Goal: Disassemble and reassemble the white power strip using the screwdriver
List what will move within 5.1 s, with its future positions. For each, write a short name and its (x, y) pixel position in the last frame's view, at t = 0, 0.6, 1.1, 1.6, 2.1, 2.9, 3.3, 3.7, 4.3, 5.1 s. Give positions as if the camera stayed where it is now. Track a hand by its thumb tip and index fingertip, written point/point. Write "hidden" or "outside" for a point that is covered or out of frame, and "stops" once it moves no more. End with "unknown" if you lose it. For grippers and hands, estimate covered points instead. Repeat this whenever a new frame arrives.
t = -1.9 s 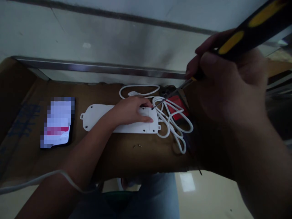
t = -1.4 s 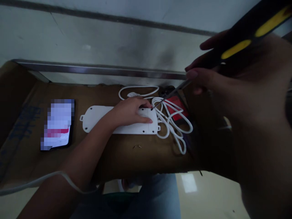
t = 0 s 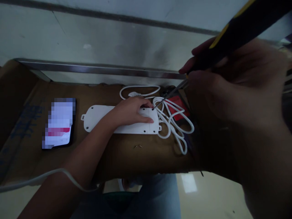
black and yellow screwdriver: (212, 54) (205, 57) (206, 56) (210, 59) (203, 61) (209, 65) stops
left hand: (152, 121)/(152, 108) (155, 107)/(158, 109) (156, 118)/(155, 109) (157, 125)/(154, 108) (157, 129)/(154, 109) stops
right hand: (185, 78)/(190, 53) (181, 83)/(188, 56) (177, 79)/(188, 52) (180, 72)/(184, 71) (171, 83)/(182, 65) (179, 83)/(179, 71) (179, 81)/(179, 69) (179, 81)/(180, 69) (180, 80)/(181, 68) (177, 81)/(181, 69)

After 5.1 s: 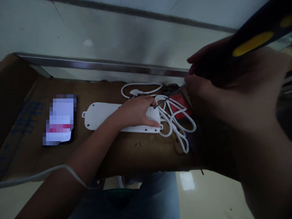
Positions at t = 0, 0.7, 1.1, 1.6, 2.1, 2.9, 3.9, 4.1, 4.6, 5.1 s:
black and yellow screwdriver: (220, 60) (228, 63) (226, 67) (214, 54) (222, 55) (223, 54) (213, 55) (210, 56) (223, 53) (219, 59)
left hand: (158, 126)/(156, 107) (158, 107)/(158, 108) (159, 107)/(156, 107) (158, 119)/(155, 107) (158, 119)/(155, 106) (158, 119)/(155, 106) (159, 106)/(157, 107) (158, 115)/(157, 107) stops
right hand: (182, 77)/(187, 65) (193, 62)/(195, 57) (192, 65)/(197, 59) (182, 73)/(207, 42) (193, 61)/(195, 54) (200, 71)/(200, 47) (178, 78)/(196, 52) (176, 76)/(192, 50) (195, 60)/(192, 60) (193, 75)/(215, 39)

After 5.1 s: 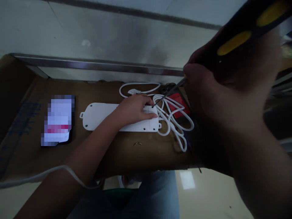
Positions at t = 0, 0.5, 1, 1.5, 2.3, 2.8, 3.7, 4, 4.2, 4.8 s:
black and yellow screwdriver: (211, 57) (214, 56) (213, 55) (213, 55) (214, 54) (212, 55) (206, 56) (208, 62) (209, 63) (198, 55)
right hand: (186, 74)/(207, 38) (185, 71)/(195, 60) (186, 71)/(190, 57) (187, 68)/(189, 57) (189, 65)/(196, 46) (188, 69)/(194, 52) (181, 71)/(191, 45) (176, 69)/(181, 75) (173, 73)/(182, 73) (176, 76)/(185, 63)

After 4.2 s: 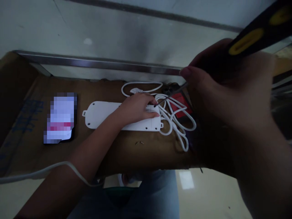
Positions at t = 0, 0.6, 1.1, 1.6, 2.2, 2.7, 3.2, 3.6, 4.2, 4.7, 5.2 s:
black and yellow screwdriver: (216, 62) (206, 54) (207, 53) (210, 52) (207, 53) (207, 53) (205, 59) (206, 52) (212, 58) (221, 52) (228, 52)
right hand: (179, 72)/(187, 72) (182, 74)/(192, 62) (186, 73)/(191, 61) (190, 71)/(193, 51) (188, 70)/(192, 54) (187, 71)/(191, 58) (186, 79)/(184, 69) (185, 73)/(197, 50) (187, 77)/(187, 69) (198, 54)/(191, 66) (204, 58)/(193, 69)

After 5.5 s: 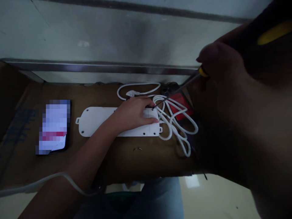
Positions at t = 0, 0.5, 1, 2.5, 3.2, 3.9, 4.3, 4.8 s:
black and yellow screwdriver: (235, 45) (226, 53) (211, 49) (216, 51) (215, 50) (183, 60) (175, 52) (173, 54)
left hand: (157, 120)/(155, 108) (157, 120)/(155, 107) (158, 106)/(159, 109) (158, 120)/(155, 109) (152, 120)/(152, 108) (158, 101)/(160, 102) (157, 100)/(157, 99) (157, 102)/(155, 103)
right hand: (205, 58)/(196, 61) (192, 59)/(189, 68) (186, 73)/(204, 40) (191, 71)/(188, 48) (191, 69)/(188, 48) (152, 78)/(177, 65) (147, 66)/(178, 65) (146, 80)/(161, 70)

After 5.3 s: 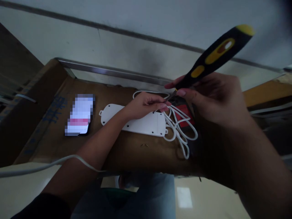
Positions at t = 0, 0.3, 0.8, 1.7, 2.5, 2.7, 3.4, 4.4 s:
black and yellow screwdriver: (191, 78) (186, 76) (184, 79) (187, 72) (190, 74) (187, 74) (192, 74) (198, 76)
left hand: (168, 106)/(170, 107) (168, 107)/(165, 107) (173, 109)/(157, 106) (173, 105)/(165, 103) (167, 107)/(163, 107) (170, 108)/(160, 106) (167, 109)/(161, 109) (167, 111)/(159, 109)
right hand: (175, 93)/(173, 84) (166, 94)/(179, 83) (168, 94)/(172, 85) (177, 85)/(178, 79) (173, 89)/(181, 71) (172, 87)/(177, 77) (178, 85)/(181, 71) (175, 86)/(184, 70)

